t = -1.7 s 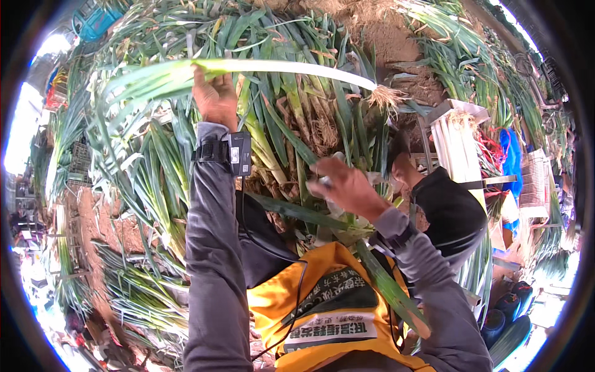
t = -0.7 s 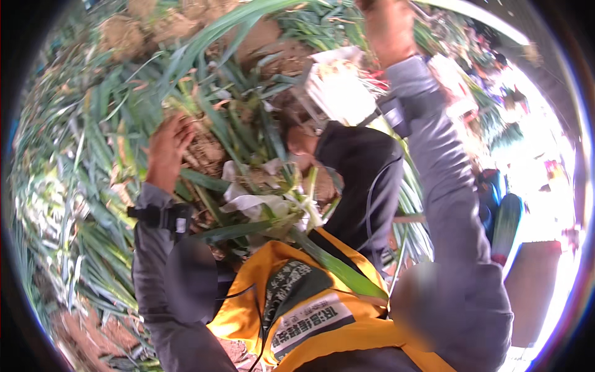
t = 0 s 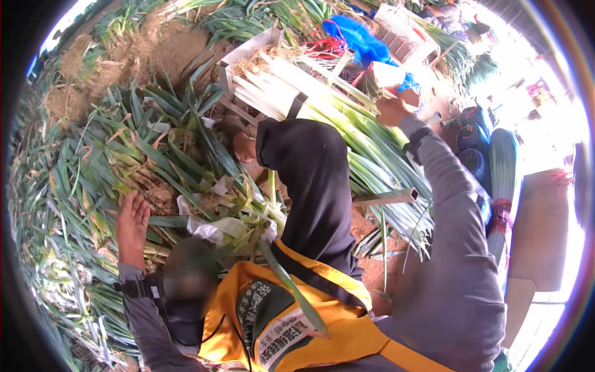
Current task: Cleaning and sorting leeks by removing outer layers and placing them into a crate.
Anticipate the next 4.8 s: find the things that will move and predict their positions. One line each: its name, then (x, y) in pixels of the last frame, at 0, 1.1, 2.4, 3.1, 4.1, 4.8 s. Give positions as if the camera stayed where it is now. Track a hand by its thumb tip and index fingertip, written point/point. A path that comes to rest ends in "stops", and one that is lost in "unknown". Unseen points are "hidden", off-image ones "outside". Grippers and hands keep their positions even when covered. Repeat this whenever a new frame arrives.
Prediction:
long white leek with green leaves: (370, 104) (341, 99) (353, 101) (353, 89) (357, 104) (329, 98)
left hand: (127, 196)/(135, 191) (176, 195)/(180, 196) (116, 221)/(124, 214) (146, 198)/(153, 198) (157, 196)/(163, 196) (103, 202)/(117, 196)
right hand: (381, 116)/(384, 108) (338, 99)/(343, 93) (354, 103)/(356, 93) (351, 96)/(355, 90) (351, 100)/(358, 98) (309, 49)/(304, 48)

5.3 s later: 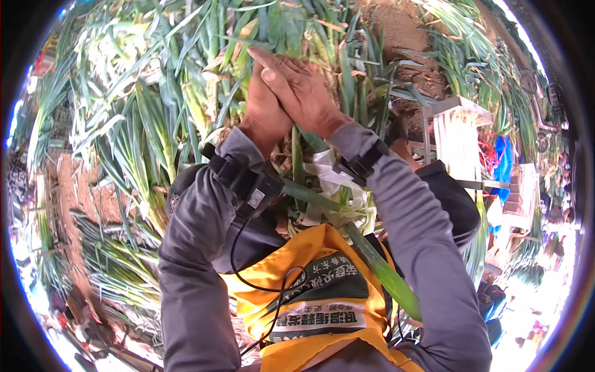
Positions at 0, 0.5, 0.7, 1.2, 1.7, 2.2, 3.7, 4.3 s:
thick leek with bushy roots: hidden (298, 79) (300, 74) (317, 105) (409, 61) (412, 93) (225, 52) (269, 56)
left hand: (262, 57)/(299, 56) (209, 25)/(227, 27) (234, 31)/(248, 33) (256, 31)/(261, 34) (318, 61)/(321, 70) outside/(358, 5) (185, 21)/(201, 10) (239, 19)/(260, 12)
right hand: (267, 82)/(260, 55) (298, 95)/(305, 89) (300, 97)/(309, 91) (319, 145)/(327, 142) (462, 127)/(429, 128) (425, 206)/(431, 173) (345, 204)/(346, 196) (275, 36)/(282, 43)

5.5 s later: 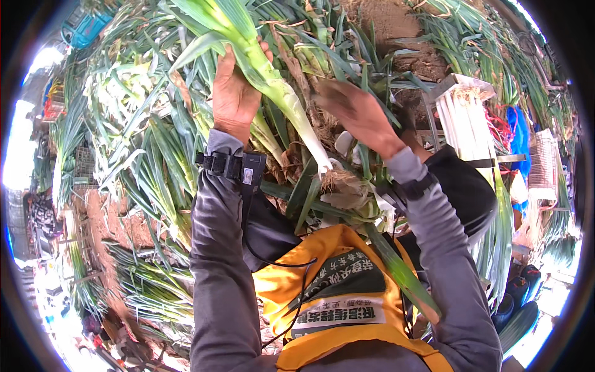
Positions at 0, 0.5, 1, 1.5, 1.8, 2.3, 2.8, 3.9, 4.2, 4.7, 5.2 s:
thick leek with bushy roots: (263, 74) (281, 84) (294, 86) (258, 73) (226, 78) (227, 86) (210, 103) (276, 65) (288, 70) (291, 77) (279, 68)
peeled leek leaf with white sheath: hidden hidden hidden (319, 101) (351, 143) (340, 155) (365, 193) hidden hidden hidden hidden
green outer leek leaf: hidden hidden hidden hidden hidden hidden hidden hidden (300, 21) (297, 35) (330, 88)
left hand: (227, 50)/(249, 37) (258, 54)/(254, 41) (260, 53)/(260, 46) (244, 48)/(248, 43) (191, 43)/(201, 41) (181, 67)/(190, 64) (173, 87)/(182, 84) (253, 42)/(268, 34) (273, 42)/(285, 33) (288, 54)/(286, 52) (258, 45)/(267, 43)
right hand: (320, 106)/(325, 86) (281, 97)/(296, 78) (292, 94)/(305, 78) (328, 91)/(323, 83) (358, 154)/(357, 151) (317, 123)/(310, 117) (370, 216)/(360, 197) (277, 47)/(279, 49) (300, 46)/(294, 50) (304, 64)/(307, 59) (336, 117)/(338, 120)

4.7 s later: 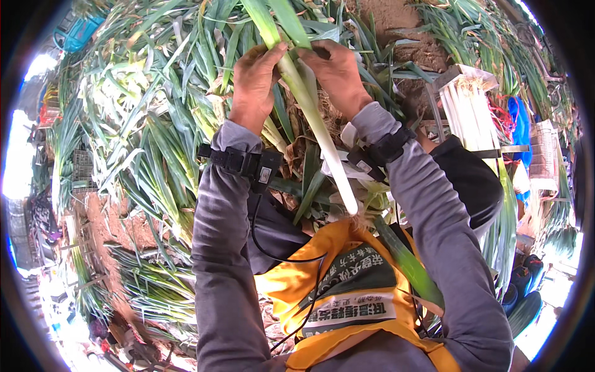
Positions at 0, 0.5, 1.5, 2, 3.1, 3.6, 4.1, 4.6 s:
thick leek with bushy roots: (288, 70) (276, 60) (196, 93) (207, 95) (249, 66) (230, 76) (242, 61) (359, 57)
green outer leek leaf: (293, 26) (328, 80) hidden hidden hidden hidden hidden hidden
thin white strip of leek skin: hidden hidden hidden hidden hidden (396, 121) (347, 130) hidden
left hand: (284, 45)/(282, 44) (252, 38)/(262, 36) (130, 89)/(140, 72) (156, 82)/(164, 76) (221, 33)/(221, 33) (185, 46)/(184, 52) (201, 52)/(212, 50) (306, 52)/(322, 49)
right hand: (301, 55)/(304, 51) (336, 108)/(338, 112) (337, 118)/(326, 104) (329, 182)/(325, 188) (289, 101)/(291, 90) (413, 102)/(405, 92) (341, 144)/(336, 137) (354, 54)/(348, 42)

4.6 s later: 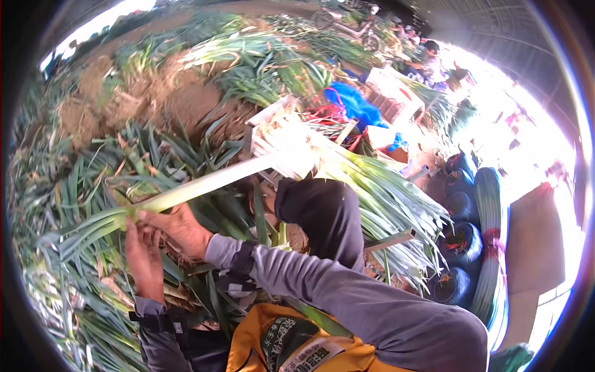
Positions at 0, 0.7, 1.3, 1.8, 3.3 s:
thick leek with bushy roots: (158, 203) (375, 137) (334, 190) hidden hidden
bunch of leek leaves and peelings: (251, 269) (251, 269) (251, 269) (251, 269) (264, 259)
left hand: (128, 222)/(138, 209) (161, 222)/(169, 216) (179, 231)/(184, 232) (159, 212)/(167, 208) (268, 280)/(266, 286)
right hand: (145, 214)/(140, 202) (396, 152)/(394, 139) (327, 203)/(335, 197) (352, 179)/(345, 175) (264, 237)/(268, 228)

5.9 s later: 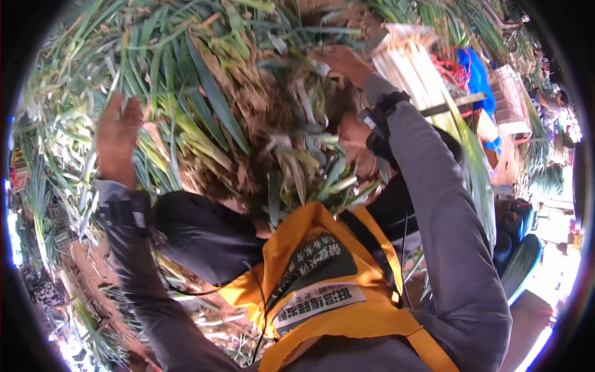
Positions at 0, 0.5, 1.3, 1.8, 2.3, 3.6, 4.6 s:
bunch of leek leaves and peelings: (311, 149) (299, 165) (300, 174) (309, 177) (315, 144) hidden hidden
left hand: (126, 91)/(126, 86) (149, 127)/(165, 115) (143, 120)/(162, 107) (139, 121)/(155, 106) (133, 118)/(145, 108) (103, 173)/(112, 152) (123, 145)/(130, 131)
right hand: (321, 61)/(323, 56) (304, 134)/(318, 118) (269, 203)/(298, 171) (282, 207)/(294, 193) (327, 177)/(338, 166) (233, 107)/(237, 103) (238, 114)/(248, 99)

